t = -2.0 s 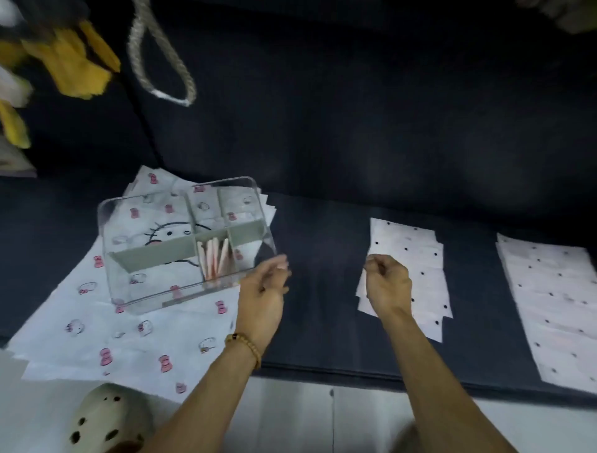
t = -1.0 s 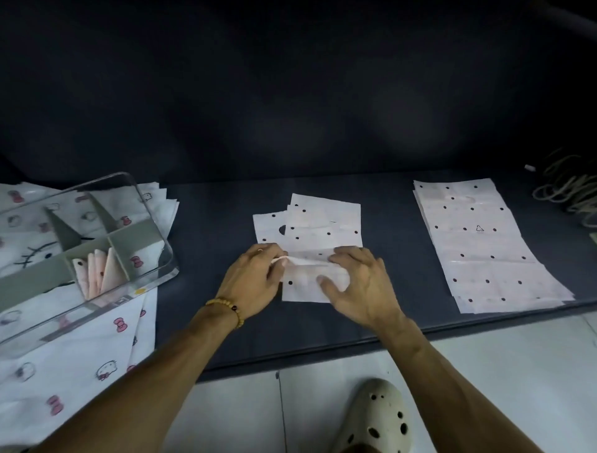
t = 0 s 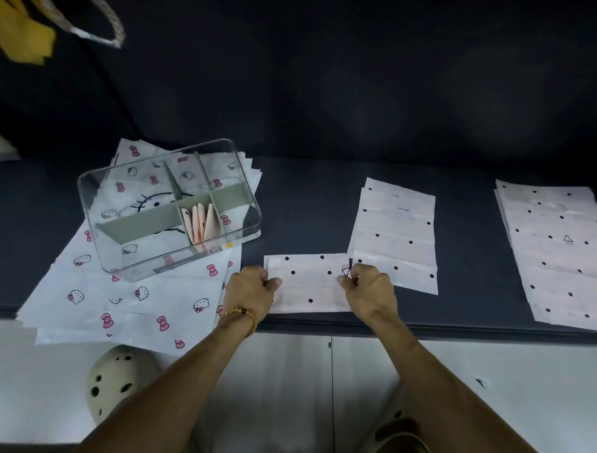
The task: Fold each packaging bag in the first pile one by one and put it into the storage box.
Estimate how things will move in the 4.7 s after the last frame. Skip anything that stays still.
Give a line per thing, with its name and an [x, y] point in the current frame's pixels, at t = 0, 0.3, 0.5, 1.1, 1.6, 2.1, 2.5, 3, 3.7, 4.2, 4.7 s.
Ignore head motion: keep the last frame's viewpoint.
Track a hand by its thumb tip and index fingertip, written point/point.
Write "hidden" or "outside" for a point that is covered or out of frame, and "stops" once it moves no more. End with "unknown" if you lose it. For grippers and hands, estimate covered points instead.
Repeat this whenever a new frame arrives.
left hand: [279, 274]/[267, 285] [277, 269]/[261, 276] [281, 280]/[278, 263] [283, 310]/[290, 285] [286, 304]/[290, 284] [282, 298]/[294, 281] [273, 275]/[266, 291] [274, 267]/[259, 272] [268, 289]/[280, 268] [275, 292]/[280, 269] [280, 319]/[288, 306]
right hand: [340, 273]/[351, 286] [338, 268]/[350, 276] [338, 268]/[350, 277] [297, 300]/[298, 278] [341, 316]/[336, 299] [330, 300]/[333, 289] [337, 280]/[339, 277] [337, 263]/[348, 266] [275, 300]/[284, 270] [329, 298]/[337, 270] [320, 319]/[314, 304]

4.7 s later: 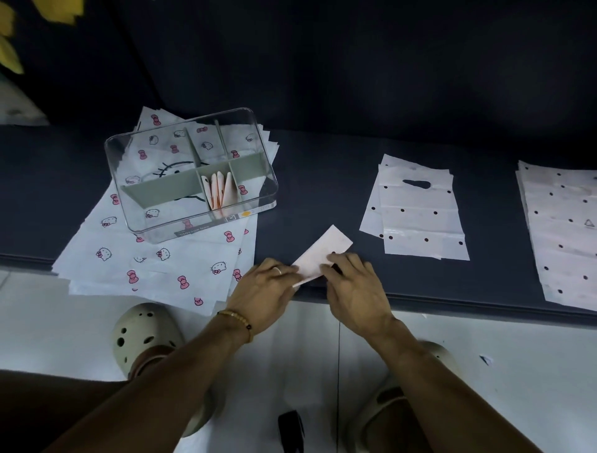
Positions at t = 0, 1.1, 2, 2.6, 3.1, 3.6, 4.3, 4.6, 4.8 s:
small pink polka-dot bag: [319, 254] [314, 258] [327, 262] [320, 257] [271, 229] [250, 174] [215, 180] [220, 177] [220, 177]
left hand: [293, 284]/[301, 273] [303, 263]/[321, 241] [319, 260]/[332, 243] [314, 240]/[320, 229] [270, 216]/[268, 216] [235, 188]/[203, 177] [207, 190]/[202, 184] [200, 186]/[201, 181] [228, 187]/[233, 182]
right hand: [331, 287]/[326, 273] [325, 253]/[323, 258] [334, 269]/[344, 251] [332, 272]/[342, 252] [286, 219]/[281, 220] [265, 181]/[265, 178] [218, 186]/[222, 195] [238, 177]/[229, 183] [303, 169]/[294, 169]

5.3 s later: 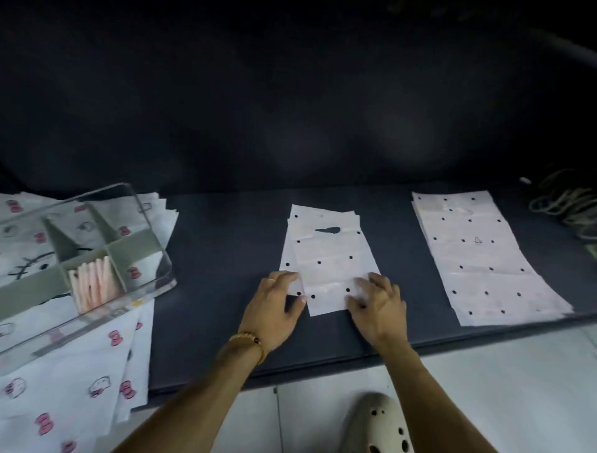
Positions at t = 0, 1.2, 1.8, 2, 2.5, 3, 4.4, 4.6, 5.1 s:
small pink polka-dot bag: [334, 264] [234, 335] [228, 329] [228, 327] [230, 327] [229, 327] [237, 335] [236, 337] [241, 335]
left hand: [302, 292]/[298, 270] [191, 340]/[192, 345] [189, 332]/[178, 348] [189, 329]/[177, 342] [209, 354]/[211, 329] [210, 355]/[213, 319] [198, 330]/[196, 333] [201, 324]/[184, 336] [190, 341]/[200, 325]
right hand: [350, 296]/[356, 282] [275, 343]/[277, 354] [259, 312]/[271, 324] [257, 309]/[270, 319] [258, 308]/[272, 317] [238, 329]/[248, 309] [270, 324]/[278, 332] [272, 327]/[274, 335] [273, 328]/[275, 333]

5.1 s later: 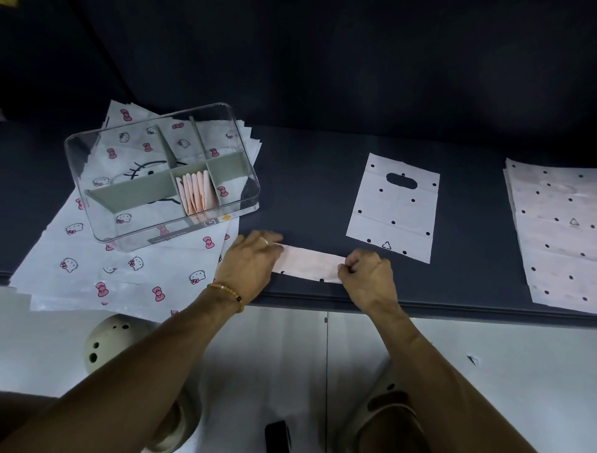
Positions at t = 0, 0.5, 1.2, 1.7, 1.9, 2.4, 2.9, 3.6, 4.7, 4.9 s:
small pink polka-dot bag: [310, 264] [320, 267] [305, 273] [305, 262] [301, 260] [299, 265] [303, 263] [310, 265] [258, 228] [248, 212]
left hand: [268, 259]/[277, 247] [269, 263]/[281, 241] [280, 315]/[276, 283] [300, 282]/[292, 285] [294, 269]/[285, 280] [293, 267]/[279, 256] [291, 269]/[291, 257] [287, 262]/[302, 247] [242, 216]/[233, 207] [221, 213]/[212, 208]
right hand: [341, 263]/[343, 268] [272, 278]/[288, 244] [325, 288]/[327, 272] [310, 278]/[304, 280] [317, 272]/[310, 276] [311, 257]/[312, 261] [320, 269]/[322, 253] [306, 290]/[325, 259] [275, 227]/[275, 218] [268, 216]/[268, 207]

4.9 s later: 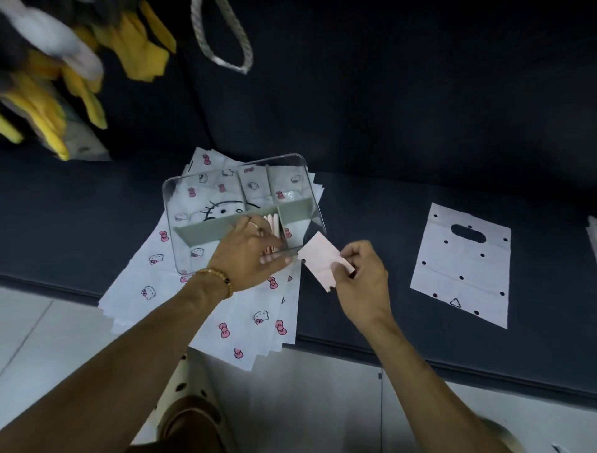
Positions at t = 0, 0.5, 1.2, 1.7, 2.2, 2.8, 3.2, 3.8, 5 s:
small pink polka-dot bag: [324, 261] [277, 223] [268, 220] [261, 224] [272, 223] hidden hidden hidden hidden
small pink polka-dot bag: [463, 262] [463, 262] [463, 262] [463, 262] [463, 262] [447, 272] [428, 291] [403, 314] [412, 308]
left hand: [292, 257]/[281, 250] [257, 250]/[257, 240] [261, 245]/[260, 230] [261, 246]/[261, 230] [299, 237]/[305, 230] [431, 308]/[433, 278] [410, 305]/[411, 309] [367, 304]/[365, 314] [380, 331]/[395, 310]
right hand: [337, 263]/[340, 256] [289, 232]/[286, 222] [286, 217]/[285, 209] [269, 236]/[271, 241] [396, 243]/[391, 245] [467, 323]/[465, 315] [450, 338]/[454, 323] [441, 322]/[455, 343] [392, 329]/[396, 297]

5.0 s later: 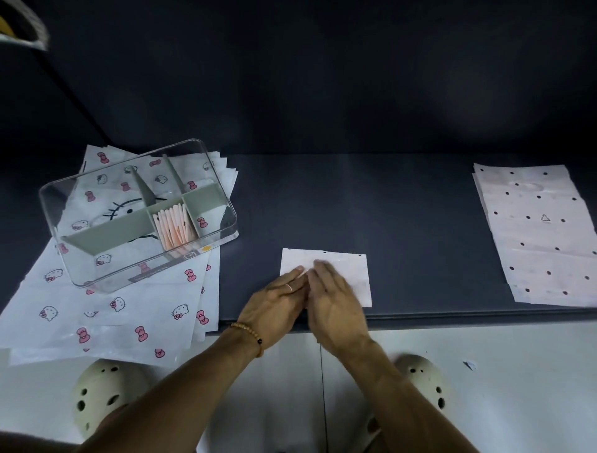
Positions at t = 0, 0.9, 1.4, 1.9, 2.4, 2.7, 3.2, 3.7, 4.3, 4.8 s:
small pink polka-dot bag: [331, 273] [326, 276] [328, 266] [324, 265] [334, 264] [324, 266] [316, 281] [309, 275] [311, 276] [323, 273]
left hand: [302, 300]/[314, 277] [313, 308]/[312, 279] [299, 260]/[296, 264] [291, 259]/[285, 245] [284, 280]/[296, 261] [286, 280]/[292, 262] [298, 324]/[284, 308] [305, 296]/[296, 310] [300, 280]/[290, 275] [314, 273]/[312, 264]
right hand: [311, 295]/[313, 266] [350, 308]/[344, 300] [357, 266]/[359, 262] [355, 253]/[361, 256] [300, 279]/[303, 253] [341, 288]/[344, 255] [334, 308]/[329, 289] [319, 295]/[315, 294] [321, 275]/[322, 280] [339, 282]/[341, 266]

